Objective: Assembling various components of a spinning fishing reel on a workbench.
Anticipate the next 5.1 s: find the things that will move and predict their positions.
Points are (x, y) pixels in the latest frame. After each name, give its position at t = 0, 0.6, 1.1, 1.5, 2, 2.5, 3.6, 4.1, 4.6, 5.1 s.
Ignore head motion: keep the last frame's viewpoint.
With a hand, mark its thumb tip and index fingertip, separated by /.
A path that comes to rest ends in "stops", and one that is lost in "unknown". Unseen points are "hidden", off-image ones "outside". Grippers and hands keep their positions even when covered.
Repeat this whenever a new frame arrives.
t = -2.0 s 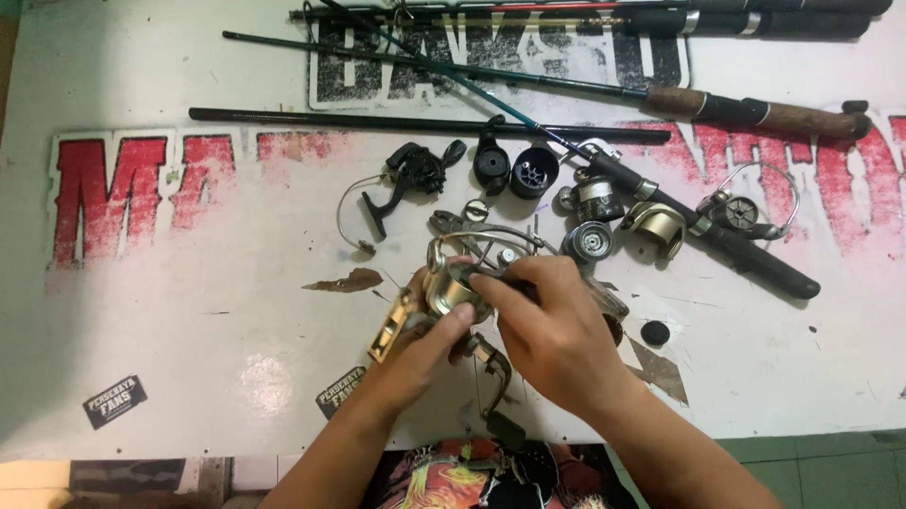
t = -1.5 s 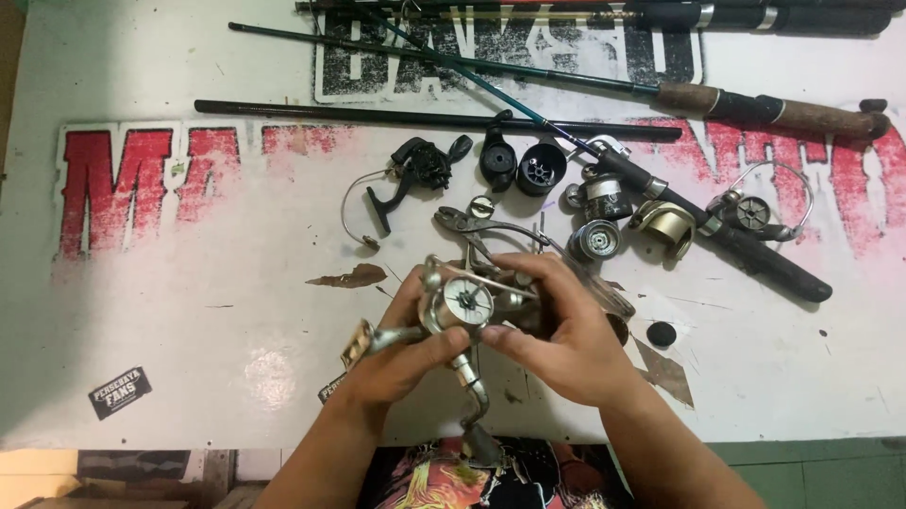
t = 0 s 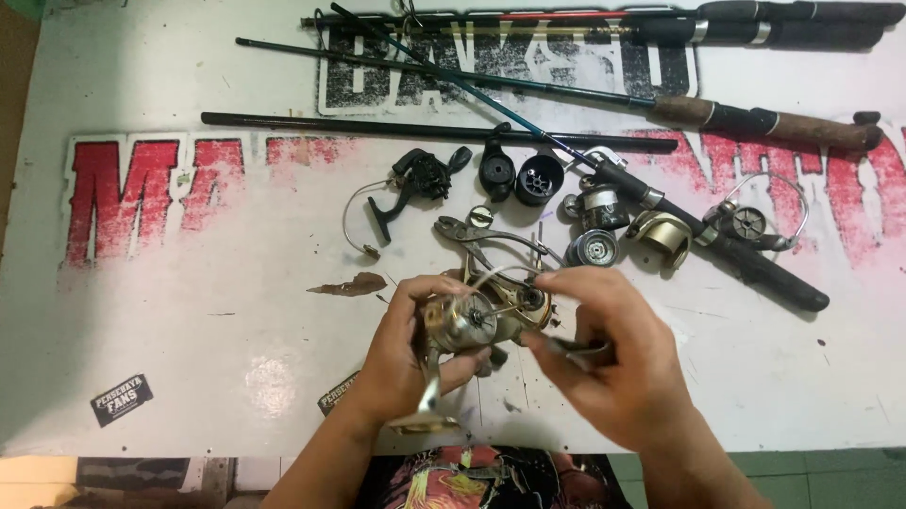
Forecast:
dark brown piece of sandpaper: (580, 346) (517, 328) (521, 327) (526, 326) (523, 327) (523, 326) (538, 325) stops
left hand: (483, 362)/(460, 293) (480, 349)/(469, 285) (477, 353)/(477, 287) (484, 349)/(477, 286) (486, 346)/(477, 285) (487, 344)/(476, 285) (487, 351)/(480, 285) (485, 349)/(482, 283) (496, 341)/(484, 282) (492, 350)/(482, 285)
right hand: (529, 340)/(544, 284) (495, 336)/(486, 305) (506, 332)/(497, 314) (494, 323)/(499, 300) (510, 322)/(496, 306) (510, 323)/(496, 307) (513, 324)/(502, 297) (501, 315)/(500, 292) (503, 315)/(503, 293) (509, 317)/(502, 299)

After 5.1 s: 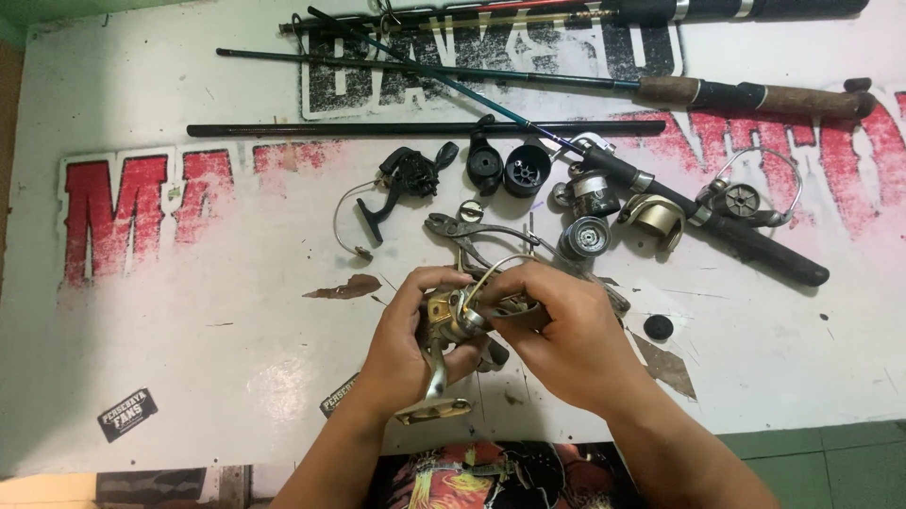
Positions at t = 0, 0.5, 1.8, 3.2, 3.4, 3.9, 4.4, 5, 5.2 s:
silver crank handle with black knob: (493, 353) (492, 356) (491, 372) (487, 345) hidden hidden hidden hidden hidden
dark brown piece of sandpaper: (524, 317) (523, 316) (513, 294) (511, 301) (515, 298) (504, 299) (510, 283) stops
left hand: (480, 349)/(467, 285) (480, 348)/(464, 285) (471, 335)/(456, 274) (473, 344)/(450, 281) (475, 346)/(449, 284) (475, 337)/(449, 276) (472, 327)/(446, 262) (472, 329)/(449, 258) (478, 324)/(451, 259)
right hand: (494, 315)/(485, 297) (490, 309)/(481, 288) (500, 306)/(486, 284) (504, 318)/(487, 286) (509, 313)/(497, 276) (498, 316)/(484, 288) (505, 298)/(490, 267) stops

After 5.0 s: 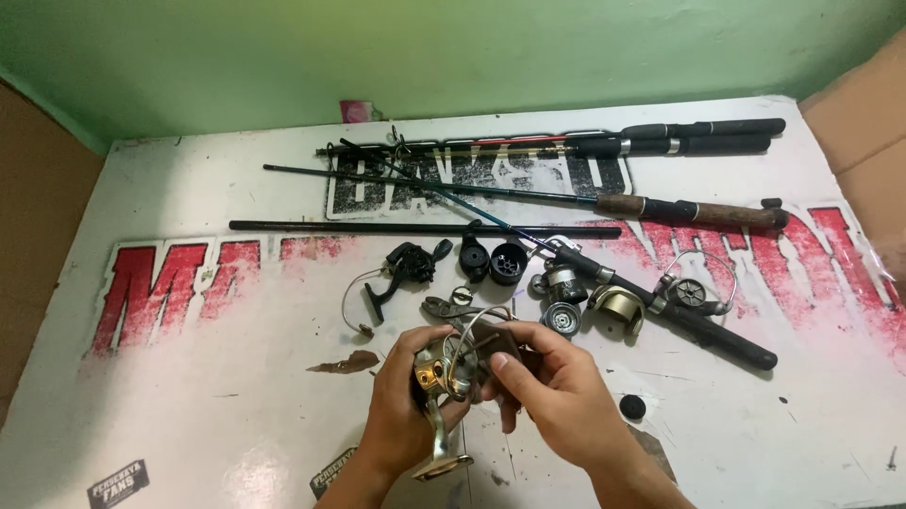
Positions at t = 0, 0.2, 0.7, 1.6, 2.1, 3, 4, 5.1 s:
silver and gold spinning reel body: (439, 375) (441, 374) (442, 367) (442, 372) (443, 372) (424, 356) (430, 369) (440, 372)
silver crank handle with black knob: hidden hidden hidden hidden hidden (471, 427) (469, 446) (476, 415)
dark brown piece of sandpaper: (498, 348) (497, 348) (494, 351) (494, 350) (497, 351) (542, 349) (507, 358) (509, 359)
left hand: (463, 397)/(448, 330) (469, 392)/(449, 331) (470, 384)/(452, 325) (470, 386)/(449, 328) (472, 388)/(451, 330) (427, 350)/(437, 335) (432, 384)/(426, 325) (463, 397)/(421, 303)
right hand: (494, 359)/(481, 338) (494, 362)/(483, 342) (488, 364)/(475, 346) (490, 369)/(479, 347) (495, 365)/(485, 340) (500, 362)/(513, 313) (478, 371)/(472, 315) (498, 373)/(478, 353)

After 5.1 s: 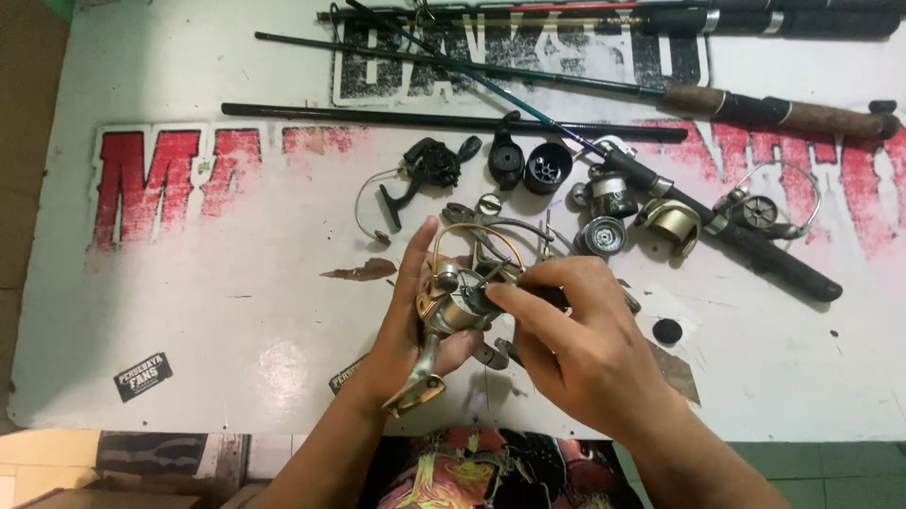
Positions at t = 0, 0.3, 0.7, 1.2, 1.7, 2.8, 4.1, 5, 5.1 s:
silver and gold spinning reel body: (453, 305) (450, 306) (447, 311) (439, 303) (433, 301) (421, 287) (445, 269) (388, 265) (394, 265)
silver crank handle with black knob: (494, 355) (494, 353) (492, 355) (483, 356) (454, 400) hidden (497, 316) (455, 318) (454, 318)
dark brown piece of sandpaper: (538, 296) (531, 301) (520, 304) (537, 272) (536, 303) (560, 288) (515, 253) (526, 287) (527, 290)
left hand: (479, 333)/(429, 222) (481, 331)/(437, 229) (477, 333)/(434, 232) (462, 334)/(441, 255) (406, 296)/(450, 258) (454, 324)/(390, 239) (468, 292)/(432, 218) (355, 254)/(410, 244) (364, 259)/(419, 245)
right hand: (522, 310)/(499, 289) (515, 311)/(490, 292) (506, 318)/(481, 300) (563, 283)/(550, 264) (488, 350)/(494, 270) (559, 307)/(554, 274) (524, 268)/(514, 243) (477, 332)/(469, 296) (481, 331)/(470, 308)

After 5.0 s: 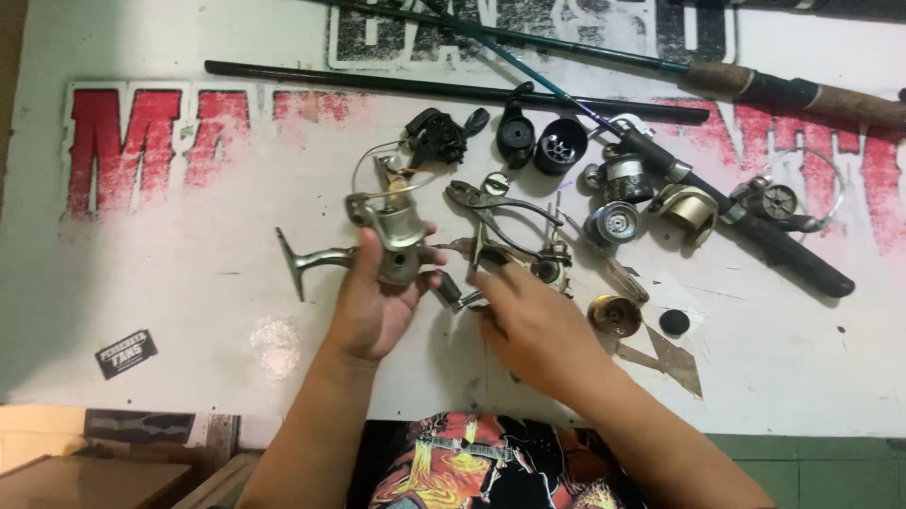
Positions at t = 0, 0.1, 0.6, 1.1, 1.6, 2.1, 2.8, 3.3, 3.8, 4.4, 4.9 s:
silver and gold spinning reel body: (396, 240) (403, 241) (398, 244) (434, 262) (399, 248) (411, 247) (422, 250) (444, 254) (453, 264) (463, 268) (461, 275)
silver crank handle with black knob: (463, 298) (461, 299) (510, 308) (520, 284) (484, 279) (501, 282) (494, 288) (501, 294) (510, 290) (519, 283) (517, 288)
dark brown piece of sandpaper: (540, 269) (541, 272) (543, 287) (563, 256) hidden hidden hidden hidden (543, 300) (554, 293) (553, 297)
left hand: (362, 227)/(419, 219) (372, 233)/(429, 222) (352, 233)/(429, 224) (483, 313)/(470, 248) (458, 269)/(433, 233) (365, 239)/(449, 232) (428, 280)/(406, 193) (477, 297)/(433, 194) (490, 314)/(426, 200) (446, 342)/(451, 216) (477, 326)/(452, 219)
right hand: (485, 314)/(479, 276) (488, 313)/(478, 289) (515, 299)/(530, 277) (529, 244)/(527, 232) (496, 285)/(500, 253) (502, 292)/(499, 266) (500, 296)/(491, 272) (490, 306)/(485, 283) (500, 295)/(497, 276) (511, 293)/(505, 280) (508, 299)/(503, 281)

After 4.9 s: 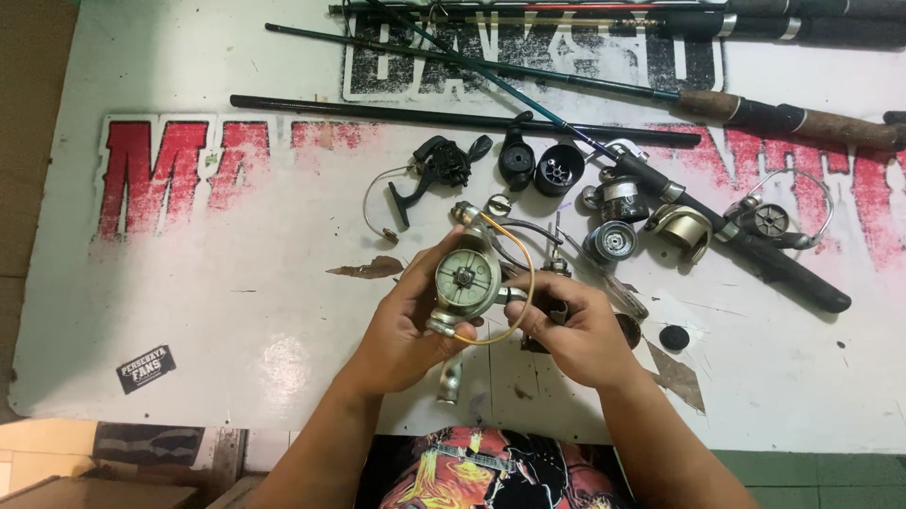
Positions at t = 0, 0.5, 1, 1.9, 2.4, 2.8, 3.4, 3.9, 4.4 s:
silver and gold spinning reel body: (464, 284) (446, 277) (439, 286) (417, 275) (421, 282) (409, 284) (430, 305) (424, 301) (424, 301)
silver crank handle with black knob: (518, 297) (501, 300) (502, 307) (493, 286) (501, 283) (498, 275) (489, 281) (485, 279) (480, 284)
dark brown piece of sandpaper: (552, 305) (541, 306) (539, 320) (573, 297) (594, 285) (605, 261) (531, 289) (514, 298) (524, 288)
left hand: (479, 333)/(455, 231) (459, 299)/(453, 237) (477, 307)/(467, 248) (441, 279)/(441, 235) (427, 294)/(448, 243) (438, 292)/(426, 244) (484, 334)/(440, 265) (477, 330)/(431, 258) (478, 329)/(437, 262)
right hand: (509, 307)/(504, 290) (504, 310)/(499, 288) (501, 318)/(495, 293) (519, 319)/(530, 286) (545, 307)/(563, 254) (613, 274)/(599, 228) (509, 295)/(505, 274) (498, 306)/(485, 284) (508, 298)/(501, 275)

